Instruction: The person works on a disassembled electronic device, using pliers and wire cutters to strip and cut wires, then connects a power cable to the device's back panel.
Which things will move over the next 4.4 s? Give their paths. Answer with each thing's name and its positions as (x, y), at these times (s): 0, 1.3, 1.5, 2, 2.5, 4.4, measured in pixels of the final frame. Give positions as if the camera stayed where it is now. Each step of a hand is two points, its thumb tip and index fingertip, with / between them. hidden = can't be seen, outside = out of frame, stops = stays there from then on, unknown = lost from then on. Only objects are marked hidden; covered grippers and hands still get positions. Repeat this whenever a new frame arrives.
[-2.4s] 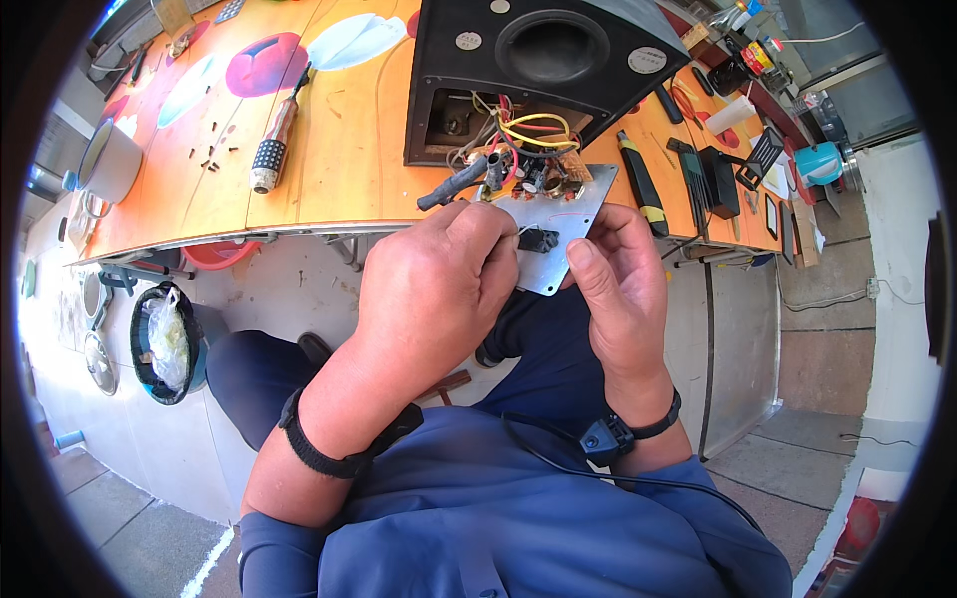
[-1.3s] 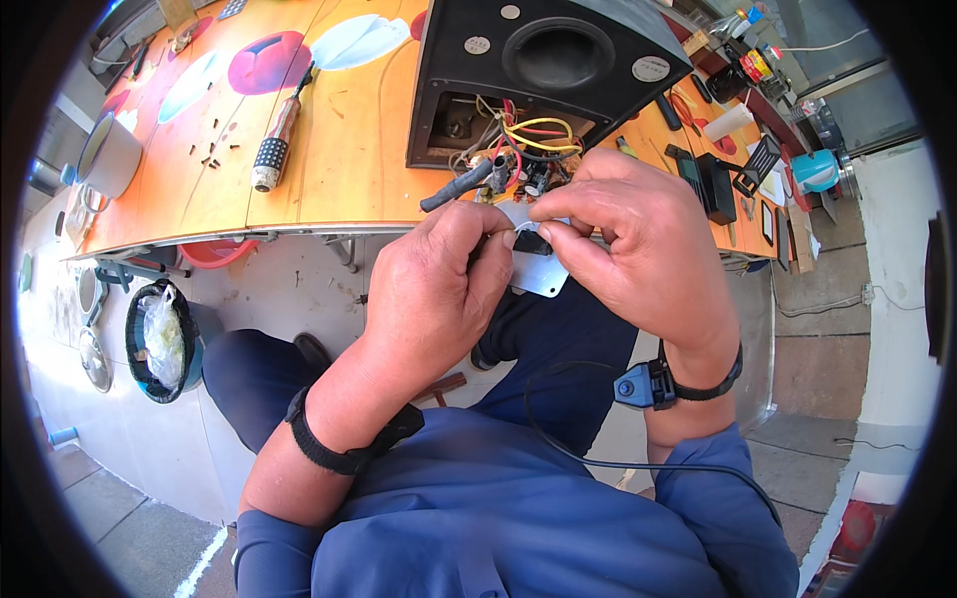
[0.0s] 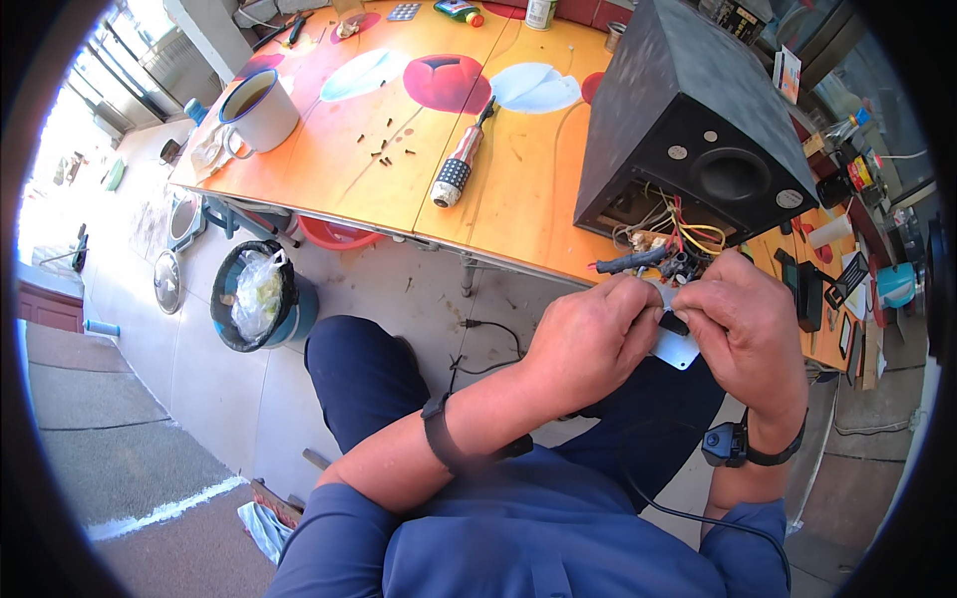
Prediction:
metal back panel with circuit board: (674, 326) (665, 331) (665, 330) (662, 328) (675, 316) (664, 302)
left hand: (653, 321)/(646, 306) (639, 316)/(634, 303) (644, 319)/(640, 306) (644, 319)/(641, 305) (644, 316)/(640, 304) (337, 319)/(327, 307)
right hand: (686, 314)/(684, 299) (680, 310)/(681, 301) (678, 313)/(680, 304) (675, 318)/(681, 312) (707, 310)/(719, 290) (691, 382)/(701, 362)

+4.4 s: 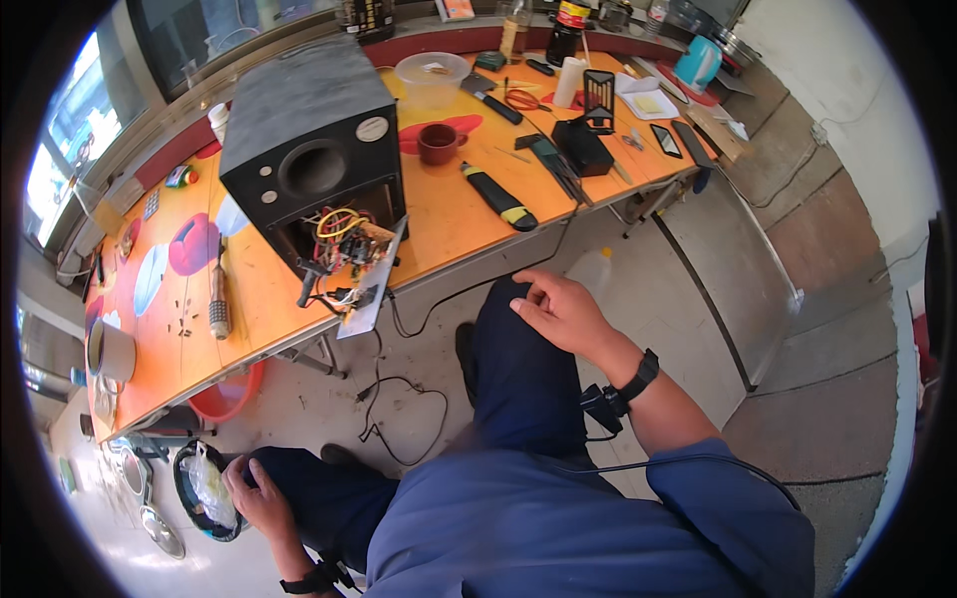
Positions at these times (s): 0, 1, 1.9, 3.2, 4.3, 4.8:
green-handled wire stripper pliers: (97, 269) (97, 269) (97, 269) (99, 268) (158, 499) (357, 476)
left hand: (249, 462)/(239, 458) (254, 456)/(247, 455) (279, 461)/(272, 462) (118, 276)/(114, 291) (172, 569)/(183, 589) (355, 536)/(359, 526)
right hand: (511, 306)/(514, 283) (498, 337)/(508, 334) (501, 348)/(496, 334) (597, 483)/(618, 477) (367, 518)/(361, 484) (394, 504)/(380, 489)

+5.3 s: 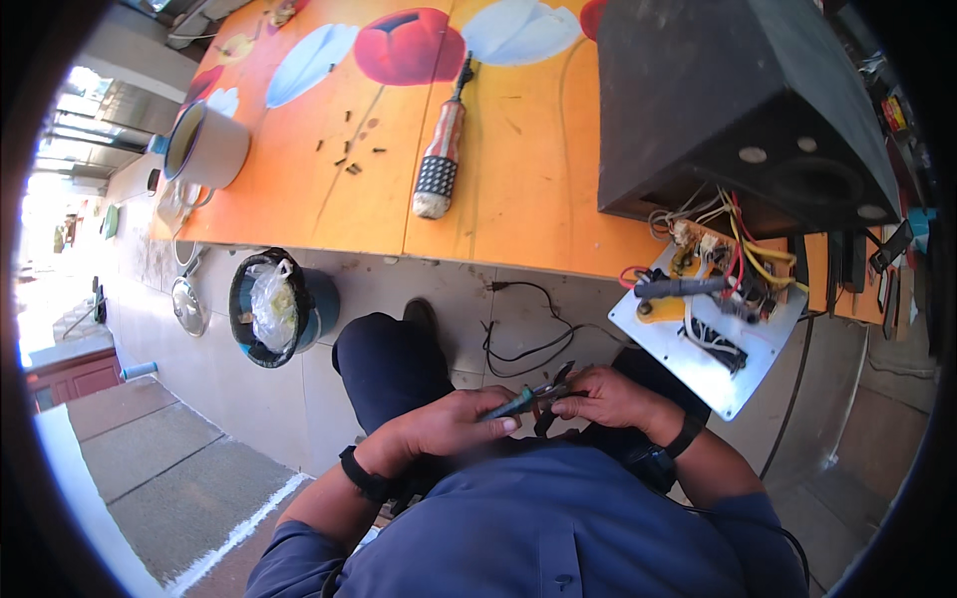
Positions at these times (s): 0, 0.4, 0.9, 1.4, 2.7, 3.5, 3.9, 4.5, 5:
metal back panel with circuit board: (709, 321) (709, 321) (709, 321) (709, 321) (703, 352) (688, 339) (692, 351) (657, 356) (657, 356)
green-handled wire stripper pliers: (535, 399) (368, 411) (328, 132) (331, 130) (333, 150) stops
thin white wire: (691, 329) (691, 329) (691, 329) (691, 329) (699, 331) (675, 308) (675, 315) (669, 317) (654, 321)
left hand: (511, 429)/(515, 426) (356, 426)/(383, 418) (342, 171)/(323, 178) (330, 172)/(309, 165) (668, 320)/(683, 320) (632, 284)/(629, 276) (637, 298)/(631, 282) (652, 316)/(654, 307) (643, 323)/(639, 307)
right hand: (550, 411)/(546, 408) (579, 425)/(565, 386) (654, 432)/(654, 382) (708, 389)/(777, 327) (669, 376)/(714, 336) (690, 373)/(701, 325) (681, 371)/(703, 336) (678, 321)/(681, 305) (677, 321)/(677, 310)

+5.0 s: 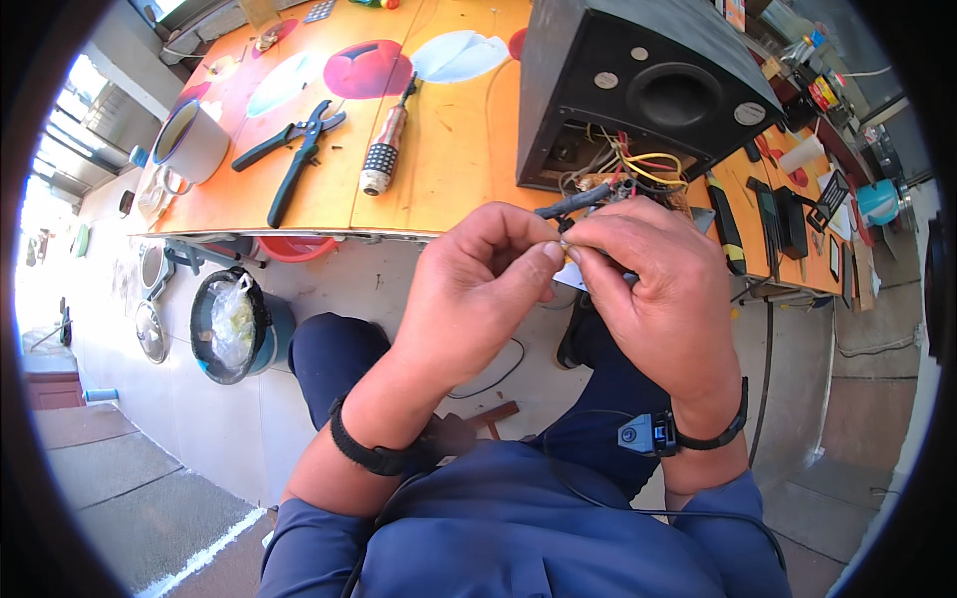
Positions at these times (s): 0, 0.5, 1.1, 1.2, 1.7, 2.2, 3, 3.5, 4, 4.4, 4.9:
left hand: (557, 254)/(552, 243) (539, 244)/(547, 247) (547, 250)/(541, 245) (545, 248)/(538, 242) (535, 247)/(536, 234) (537, 237)/(543, 244) (529, 245)/(542, 230) (482, 219)/(482, 216) (538, 247)/(544, 237) (496, 218)/(506, 214) (540, 247)/(548, 253)

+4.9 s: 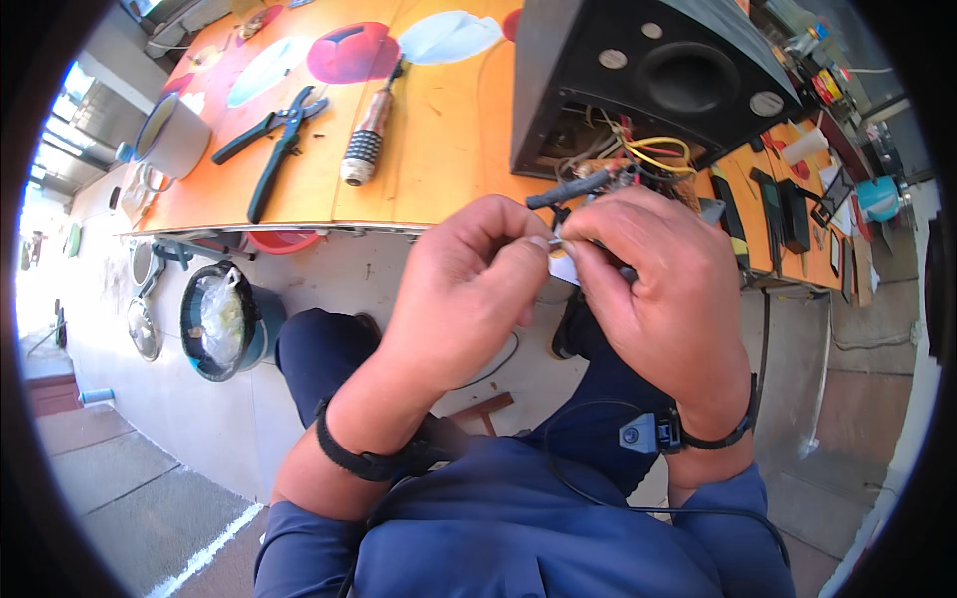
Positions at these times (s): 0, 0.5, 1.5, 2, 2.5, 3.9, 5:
green-handled wire stripper pliers: (283, 132) (283, 132) (280, 128) (458, 236) (503, 231) (575, 202) (596, 202)
thin white wire: (555, 242) (573, 242) (564, 239) (552, 224) (542, 221) hidden hidden
left hand: (537, 242)/(545, 248) (411, 193)/(400, 186) (286, 154)/(243, 129) (505, 297)/(498, 259) (521, 294)/(553, 261) (554, 277)/(528, 196) (564, 281)/(524, 187)
right hand: (590, 242)/(586, 230) (600, 252)/(595, 238) (590, 240)/(588, 227) (571, 225)/(572, 212) (569, 223)/(571, 213) (587, 223)/(593, 216) (599, 212)/(586, 195)

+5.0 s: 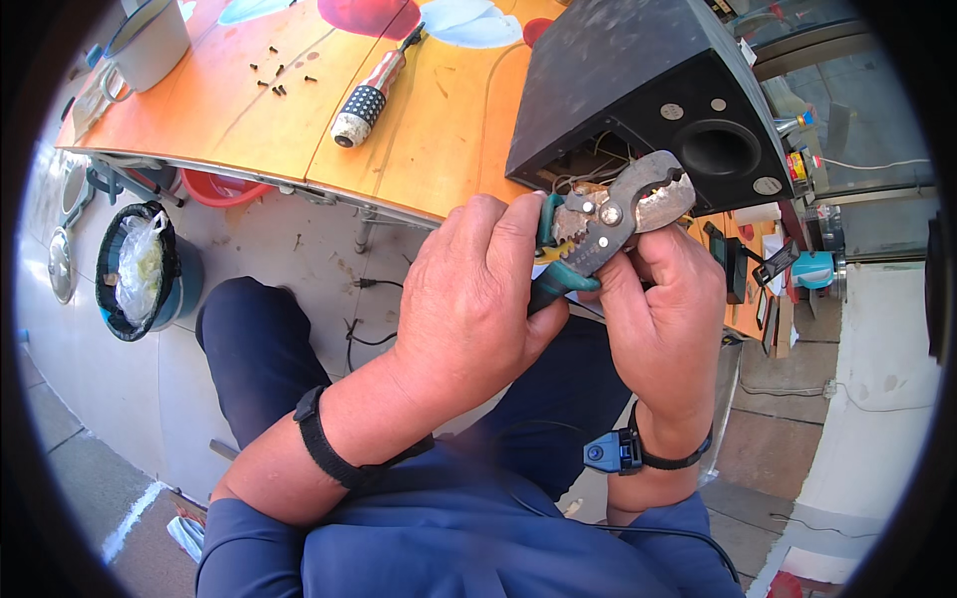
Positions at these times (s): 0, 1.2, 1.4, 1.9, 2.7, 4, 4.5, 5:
green-handled wire stripper pliers: (595, 227) (599, 229) (600, 228) (605, 228) (595, 220) (530, 232) (529, 222) (525, 219)
left hand: (540, 295)/(534, 195) (545, 296)/(536, 190) (545, 296)/(538, 192) (547, 294)/(540, 198) (553, 295)/(546, 204) (544, 280)/(540, 267) (526, 266)/(546, 256) (523, 265)/(550, 254)
right hand: (602, 238)/(591, 218) (598, 243)/(599, 225) (596, 237)/(600, 222) (600, 236)/(599, 221) (606, 229)/(599, 215) (587, 225)/(608, 220) stops

